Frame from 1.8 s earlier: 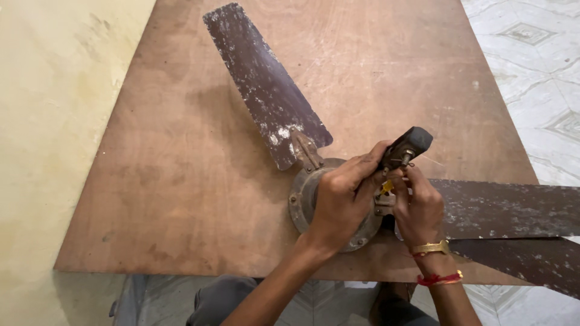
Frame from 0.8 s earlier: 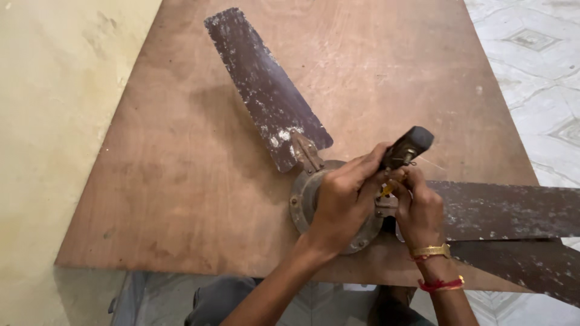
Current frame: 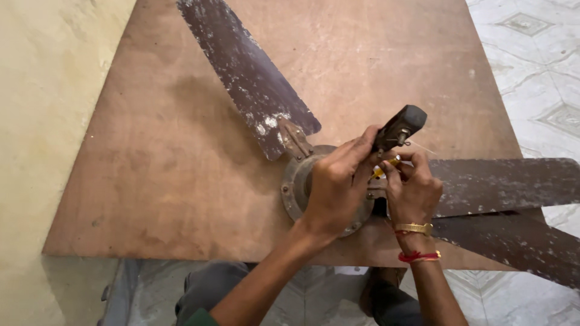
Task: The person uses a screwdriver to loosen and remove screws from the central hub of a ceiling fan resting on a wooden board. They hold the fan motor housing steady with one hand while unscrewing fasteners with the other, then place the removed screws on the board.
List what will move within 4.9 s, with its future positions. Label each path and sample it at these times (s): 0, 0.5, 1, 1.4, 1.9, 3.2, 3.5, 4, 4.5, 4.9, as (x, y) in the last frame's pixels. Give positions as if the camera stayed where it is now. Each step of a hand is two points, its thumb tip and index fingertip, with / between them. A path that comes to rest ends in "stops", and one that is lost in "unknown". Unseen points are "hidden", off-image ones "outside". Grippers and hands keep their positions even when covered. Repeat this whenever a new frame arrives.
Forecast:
yellow-handled screwdriver: (381, 169) (389, 183) (388, 184) (383, 184) stops
right hand: (387, 160)/(398, 157) (390, 175)/(409, 173) (387, 175)/(399, 155) (385, 176)/(391, 155) (390, 174)/(395, 149) (384, 175)/(391, 159) (386, 173)/(397, 148) (385, 172)/(390, 151) (383, 178)/(393, 157) (382, 177)/(391, 155)

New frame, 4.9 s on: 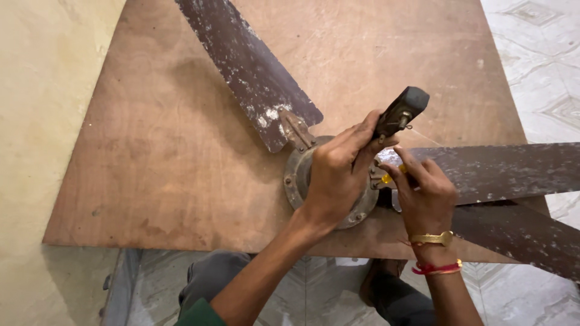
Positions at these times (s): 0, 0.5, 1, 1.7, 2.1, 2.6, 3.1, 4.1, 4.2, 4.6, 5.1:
brown ceiling fan with downrod: (332, 183) (331, 182) (330, 181) (329, 181) (330, 182) (340, 193) (328, 178) (329, 180) (329, 182) (327, 177) (307, 171)
yellow-handled screwdriver: (388, 177) (387, 173) (389, 175) (382, 176) (389, 172) (415, 215) (370, 214) (360, 220) (364, 218) (373, 199) (390, 164)
left hand: (382, 141)/(380, 105) (384, 140)/(381, 102) (384, 141)/(380, 102) (380, 141)/(379, 103) (382, 134)/(378, 102) (389, 125)/(382, 97) (376, 106)/(364, 71) (353, 118)/(356, 101) (349, 116)/(347, 98) (346, 112)/(342, 92) (329, 93)/(325, 78)
right hand: (389, 167)/(400, 145) (392, 163)/(398, 140) (394, 162)/(405, 135) (387, 165)/(389, 156) (398, 159)/(404, 152) (387, 209)/(402, 223) (357, 225)/(360, 215) (344, 218)/(347, 218) (350, 216)/(353, 213) (351, 208)/(360, 211) (407, 155)/(417, 146)

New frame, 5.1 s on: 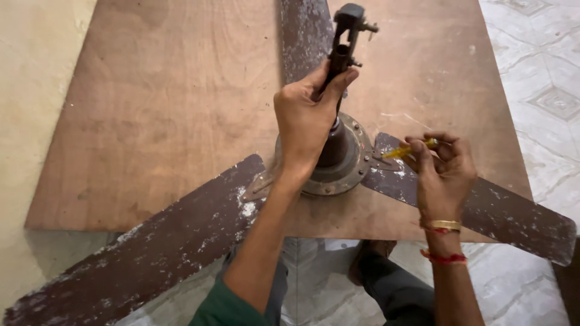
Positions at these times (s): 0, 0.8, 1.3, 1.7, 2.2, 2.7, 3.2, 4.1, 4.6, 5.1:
brown ceiling fan with downrod: (324, 152) (318, 153) (317, 154) (314, 155) (317, 157) (321, 153) (313, 154) (309, 151) (314, 150) (313, 147)
yellow-handled screwdriver: (400, 151) (382, 151) (377, 153) (373, 154) (371, 155) (367, 155) (362, 159) (366, 151) (366, 150) (361, 147)
left hand: (352, 75)/(347, 61) (355, 81)/(349, 68) (354, 86)/(348, 73) (344, 87)/(338, 71) (343, 91)/(338, 75) (370, 102)/(359, 80) (364, 100)/(366, 75) (357, 88)/(353, 80) (360, 81)/(352, 81) (349, 81)/(343, 74)
right hand: (418, 142)/(427, 134) (390, 141)/(402, 137) (381, 141)/(396, 137) (380, 141)/(389, 133) (379, 140)/(382, 131) (368, 143)/(373, 131) (367, 144)/(372, 137) (369, 142)/(373, 131) (367, 141)/(372, 124) (364, 142)/(366, 123)

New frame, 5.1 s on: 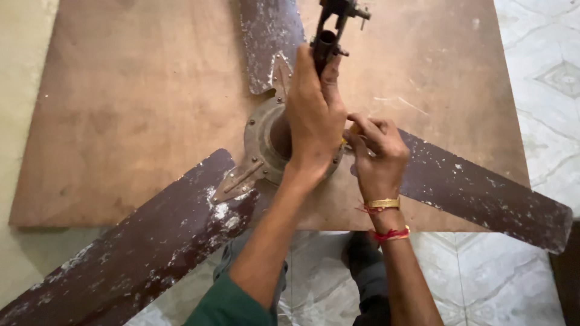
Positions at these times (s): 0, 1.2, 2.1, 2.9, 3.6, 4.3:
brown ceiling fan with downrod: (295, 139) (285, 146) (296, 150) (288, 152) stops
yellow-handled screwdriver: (347, 138) (355, 123) (357, 135) (351, 151) (346, 158) (341, 161)
left hand: (332, 65)/(326, 57) (345, 77)/(346, 70) (336, 77)/(340, 64) (330, 76)/(336, 58) (335, 79)/(340, 64) (328, 71)/(334, 58)
right hand: (351, 132)/(352, 112) (353, 132)/(352, 111) (347, 138)/(352, 115) (361, 141)/(367, 121) (352, 146)/(357, 131) (342, 155)/(346, 140)

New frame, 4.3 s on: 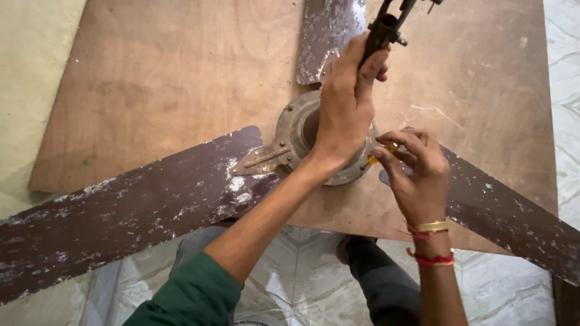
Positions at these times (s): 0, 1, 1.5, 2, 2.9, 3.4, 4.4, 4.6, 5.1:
yellow-handled screwdriver: (377, 156) (382, 151) (378, 150) (383, 141) (379, 164) (376, 166) (375, 166) (383, 162) (380, 164)
left hand: (384, 59)/(388, 48) (392, 62)/(396, 53) (389, 62)/(390, 53) (386, 63)/(389, 51) (382, 63)/(388, 50) (386, 64)/(390, 51) (387, 62)/(392, 50) (388, 59)/(390, 50) (393, 66)/(396, 63)
right hand: (379, 150)/(385, 135) (390, 139)/(393, 115) (379, 143)/(383, 119) (371, 146)/(381, 120) (358, 168)/(376, 162) (359, 167)/(369, 155) (366, 169)/(371, 157) (362, 164)/(380, 156) (366, 164)/(378, 163)

